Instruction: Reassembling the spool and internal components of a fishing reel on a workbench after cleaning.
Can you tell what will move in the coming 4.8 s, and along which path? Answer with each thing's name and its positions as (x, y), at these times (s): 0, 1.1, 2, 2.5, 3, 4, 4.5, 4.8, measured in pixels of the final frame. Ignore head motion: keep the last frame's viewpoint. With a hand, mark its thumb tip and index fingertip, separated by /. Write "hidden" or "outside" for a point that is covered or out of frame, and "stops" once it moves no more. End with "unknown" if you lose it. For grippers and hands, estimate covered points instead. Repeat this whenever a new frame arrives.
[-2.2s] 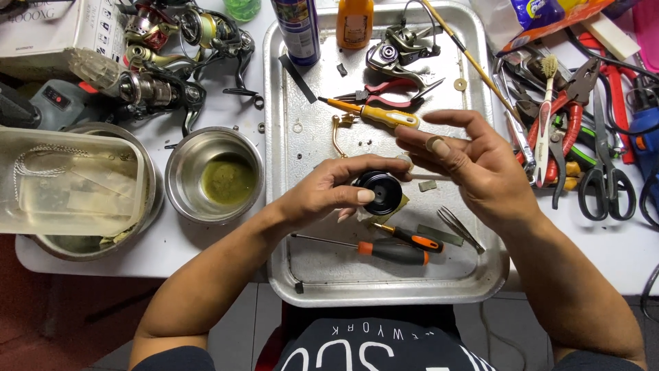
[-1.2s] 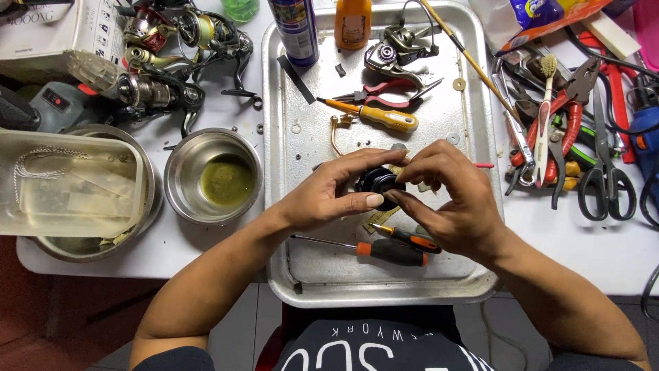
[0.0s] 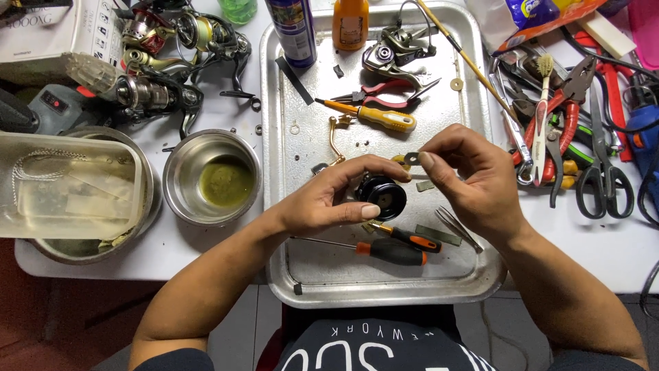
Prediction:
black fishing reel spool: (382, 197) (377, 181) (380, 182) (381, 182) (381, 183) (379, 182) (373, 173) (371, 168)
grey metal drag washer: (412, 159) (408, 167) (405, 172) (399, 177) (397, 180) (387, 183) (381, 174) (377, 168)
left hand: (375, 211)/(403, 177) (371, 201)/(385, 155) (376, 199)/(389, 157) (378, 200)/(390, 156) (379, 201)/(391, 155) (385, 206)/(388, 163) (377, 196)/(378, 155) (372, 191)/(370, 147)
right hand: (422, 158)/(424, 158) (421, 167)/(421, 166) (412, 172)/(411, 169) (410, 173)/(408, 170) (407, 177)/(405, 174) (397, 184)/(399, 192) (385, 206)/(380, 171) (385, 206)/(381, 162)

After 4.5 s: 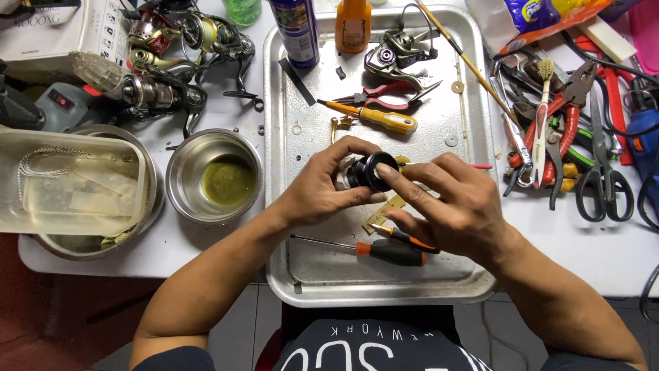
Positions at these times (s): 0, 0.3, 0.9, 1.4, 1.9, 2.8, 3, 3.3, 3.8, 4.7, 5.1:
black fishing reel spool: (374, 172) (372, 168) (371, 170) (369, 168) (367, 176) (362, 170) (364, 170) (367, 171) (365, 173) (362, 179) (360, 181)
left hand: (377, 196)/(379, 155) (372, 190)/(371, 147) (374, 192)/(374, 151) (371, 190)/(369, 152) (360, 179)/(378, 158) (376, 205)/(364, 156) (376, 203)/(369, 154) (373, 198)/(375, 155) (359, 183)/(377, 160) (345, 166)/(378, 152) (342, 157)/(377, 158)
right hand: (385, 205)/(380, 170) (385, 205)/(382, 161) (393, 222)/(388, 165) (394, 225)/(392, 160) (398, 237)/(389, 169) (406, 234)/(403, 161) (402, 234)/(401, 169) (400, 238)/(404, 178) (402, 245)/(398, 177) (396, 250)/(391, 182) (395, 255)/(387, 187)

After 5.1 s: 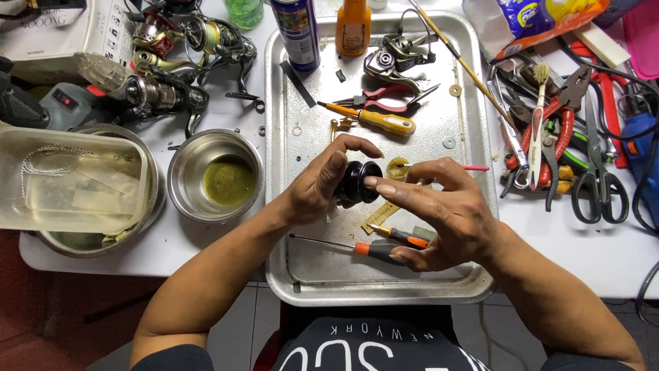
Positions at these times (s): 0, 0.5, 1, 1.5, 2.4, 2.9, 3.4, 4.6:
black fishing reel spool: (360, 181) (361, 177) (361, 174) (363, 163) (367, 157) (377, 172) (390, 196) (401, 192)
grey metal drag washer: hidden hidden hidden hidden hidden (380, 173) (394, 198) hidden
crumpled white cleaning rag: hidden hidden hidden hidden (333, 166) (344, 181) (354, 194) hidden
left hand: (343, 157)/(377, 159) (346, 166)/(370, 157) (353, 175)/(363, 156) (352, 178)/(369, 148) (367, 181)/(370, 134) (377, 202)/(375, 151) (377, 214)/(382, 168) (379, 210)/(395, 202)
right hand: (393, 254)/(386, 187) (395, 250)/(390, 182) (401, 248)/(395, 179) (401, 237)/(401, 167) (415, 228)/(412, 153) (425, 231)/(432, 185) (390, 215)/(388, 165) (389, 206)/(385, 169)

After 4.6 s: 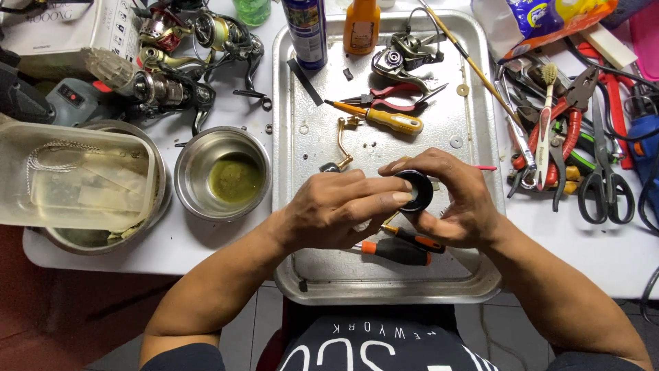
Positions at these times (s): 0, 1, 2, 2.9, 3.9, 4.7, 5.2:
black fishing reel spool: (411, 191) (411, 190) (399, 190) (395, 179) (394, 201) (390, 167) (376, 156)
grey metal drag washer: hidden (416, 190) (400, 190) hidden hidden hidden hidden
crumpled white cleaning rag: hidden (364, 196) (360, 198) (361, 189) (356, 199) (355, 184) (341, 169)
left hand: (389, 207)/(407, 200) (401, 218)/(409, 165) (390, 205)/(407, 167) (394, 204)/(398, 164) (374, 218)/(401, 190) (390, 192)/(390, 150) (382, 182)/(365, 133)
right hand: (398, 204)/(395, 167) (406, 216)/(421, 166) (387, 212)/(415, 167) (401, 196)/(418, 185) (412, 216)/(424, 192) (411, 202)/(416, 153) (450, 189)/(428, 116)

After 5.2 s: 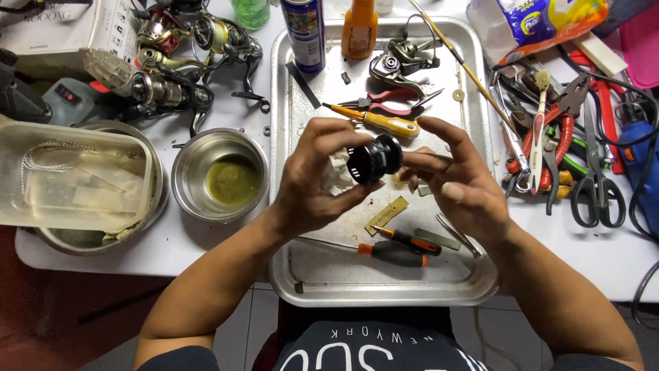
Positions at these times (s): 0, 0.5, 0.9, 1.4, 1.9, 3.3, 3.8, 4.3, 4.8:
black fishing reel spool: (374, 159) (382, 182) (388, 187) (379, 159) (382, 162) (377, 167) (375, 169) (375, 176) (376, 181)
crumpled white cleaning rag: (340, 171) (351, 196) (356, 200) (344, 176) (344, 171) hidden hidden (338, 213) (339, 207)
left hand: (379, 185)/(363, 136) (389, 201)/(388, 155) (391, 202)/(395, 162) (382, 182)/(379, 136) (375, 187)/(380, 136) (368, 184)/(380, 151) (365, 182)/(380, 157) (362, 178)/(382, 167) (361, 165)/(375, 184)
right hand: (446, 191)/(425, 119) (454, 173)/(407, 118) (451, 171)/(400, 121) (459, 200)/(440, 117) (442, 230)/(448, 145) (428, 235)/(429, 147) (426, 237)/(428, 153) (422, 246)/(425, 163) (415, 251)/(421, 175)

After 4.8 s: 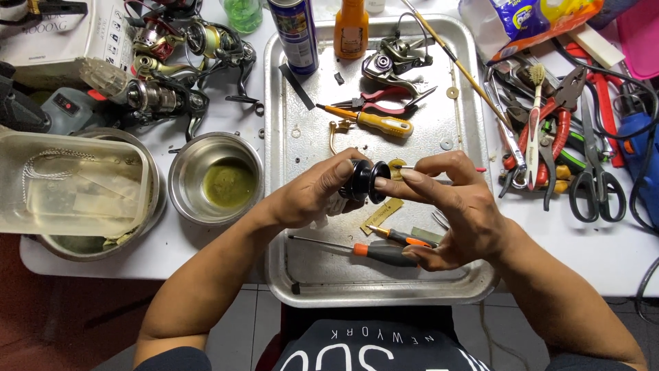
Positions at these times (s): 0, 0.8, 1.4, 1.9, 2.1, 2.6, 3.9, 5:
black fishing reel spool: (367, 181) (350, 186) (351, 190) (354, 191) (356, 191) (354, 197) (387, 213) (388, 210)
grey metal drag washer: hidden (353, 189) (353, 192) (357, 193) (359, 193) (357, 199) (388, 216) (389, 212)
crumpled white cleaning rag: (331, 208) (323, 209) (323, 210) (325, 209) (325, 209) (323, 212) (352, 206) (353, 203)
left hand: (351, 166)/(367, 184) (342, 153)/(361, 190) (343, 153)/(362, 192) (342, 153)/(380, 188) (342, 152)/(381, 187) (345, 164)/(378, 192) (373, 224)/(398, 179) (377, 225)/(397, 183)
right hand: (407, 251)/(410, 174) (425, 246)/(431, 180) (424, 206)/(438, 160) (409, 216)/(417, 168) (408, 221)/(417, 174) (407, 222)/(413, 177) (377, 220)/(386, 189) (372, 227)/(388, 183)

